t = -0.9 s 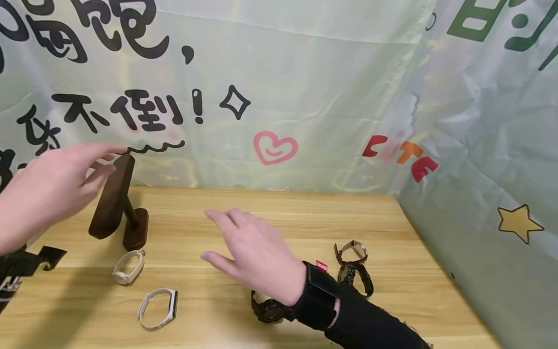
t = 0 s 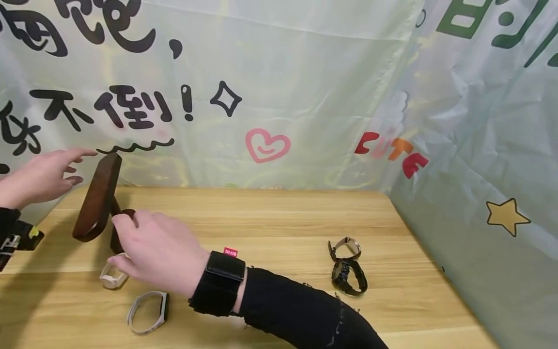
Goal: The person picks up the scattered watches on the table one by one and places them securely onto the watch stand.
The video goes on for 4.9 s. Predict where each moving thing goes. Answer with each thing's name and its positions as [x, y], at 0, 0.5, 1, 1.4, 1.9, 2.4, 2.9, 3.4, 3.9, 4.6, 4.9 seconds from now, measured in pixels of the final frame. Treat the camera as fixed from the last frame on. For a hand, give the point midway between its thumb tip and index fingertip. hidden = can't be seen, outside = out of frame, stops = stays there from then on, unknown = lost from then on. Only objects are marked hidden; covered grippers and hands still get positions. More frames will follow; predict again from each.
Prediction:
dark wooden T-shaped watch stand: [98, 198] [98, 198] [98, 196] [98, 197] [101, 194] [107, 194] [118, 196] [135, 194] [158, 192] [205, 196] [223, 197]
left hand: [85, 165] [98, 165] [103, 166] [105, 166] [107, 168] [105, 169] [100, 170] [107, 173] [120, 178] [156, 191] [175, 196]
right hand: [119, 245] [98, 246] [91, 241] [88, 240] [92, 230] [114, 227] [137, 221] [161, 215] [198, 206] [257, 202] [277, 199]

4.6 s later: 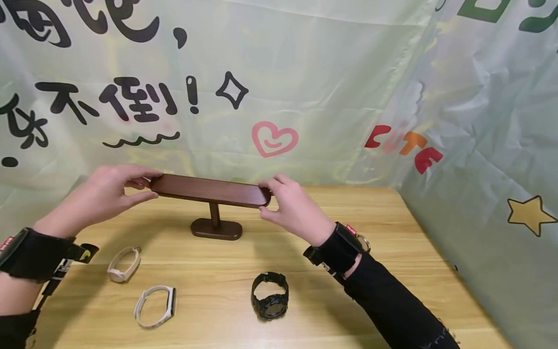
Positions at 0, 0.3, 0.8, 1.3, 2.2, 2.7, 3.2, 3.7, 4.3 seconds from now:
dark wooden T-shaped watch stand: [211, 191] [229, 192] [255, 192] stops
left hand: [161, 186] [180, 192] [207, 194] [209, 191] [208, 193] [209, 193] [232, 218] [272, 268] [280, 289]
right hand: [264, 198] [285, 195] [309, 193] [311, 194] [311, 195] stops

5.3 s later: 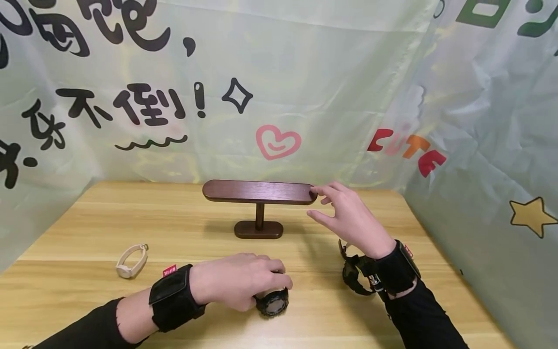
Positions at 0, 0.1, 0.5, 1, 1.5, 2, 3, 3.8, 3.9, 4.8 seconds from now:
black digital sports watch: [273, 301] [272, 299] [268, 280] [260, 243] [254, 226] [253, 221] [257, 227] [263, 222] [266, 220] [292, 204]
left hand: [274, 293] [273, 293] [275, 282] [261, 246] [255, 229] [255, 227] [259, 234] [260, 226] [256, 221] [223, 193]
right hand: [314, 204] [315, 204] [316, 204] [311, 207] [296, 221] [280, 237] [267, 251] [271, 247] [273, 245] [298, 231]

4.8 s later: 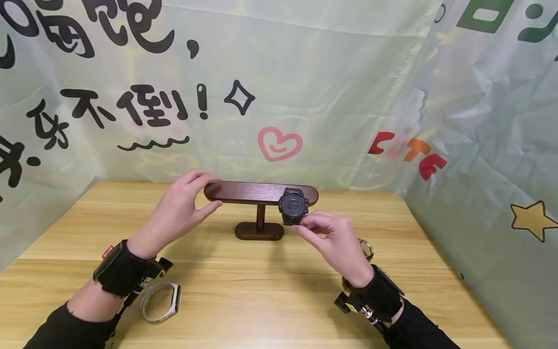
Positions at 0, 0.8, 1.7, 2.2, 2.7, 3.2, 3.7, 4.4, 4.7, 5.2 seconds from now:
black digital sports watch: [293, 206] [315, 199] [329, 192] [319, 194] [306, 197] [293, 197] [283, 198] [272, 198] stops
right hand: [299, 232] [321, 225] [335, 216] [325, 216] [315, 217] [301, 218] [290, 219] [279, 218] stops

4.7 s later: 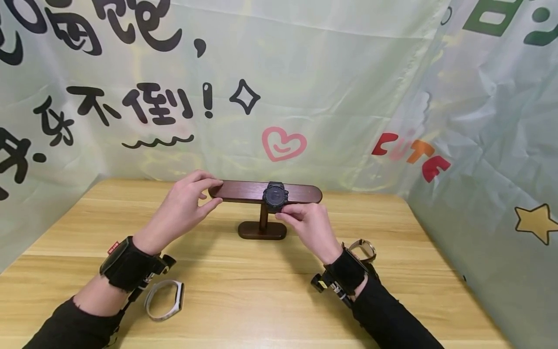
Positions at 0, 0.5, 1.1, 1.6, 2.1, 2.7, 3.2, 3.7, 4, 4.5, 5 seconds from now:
white-faced watch with brown strap: [361, 251] [361, 251] [361, 251] [361, 251] [361, 251] [361, 251] [361, 251] [358, 243] [357, 241] [355, 234] [355, 229]
left hand: [225, 192] [225, 192] [225, 192] [225, 193] [228, 196] [242, 208] [252, 222] stops
right hand: [281, 218] [281, 218] [282, 218] [288, 224] [315, 229] [353, 229] [373, 245] [362, 248] [361, 250] [357, 243] [356, 237]

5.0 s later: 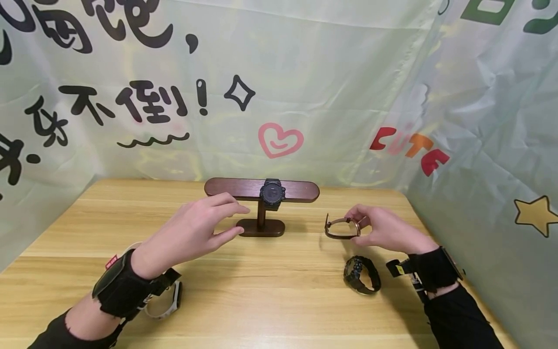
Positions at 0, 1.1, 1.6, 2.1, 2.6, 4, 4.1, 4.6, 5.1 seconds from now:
white-faced watch with brown strap: [344, 228] [331, 227] [320, 229] [302, 222] [278, 221] [256, 210] [256, 210] [252, 210] [250, 207]
left hand: [249, 224] [257, 233] [265, 236] [267, 227] [264, 224] [261, 216] [261, 215] [257, 213] [254, 210]
right hand: [354, 233] [341, 231] [322, 235] [303, 229] [278, 228] [262, 217] stops

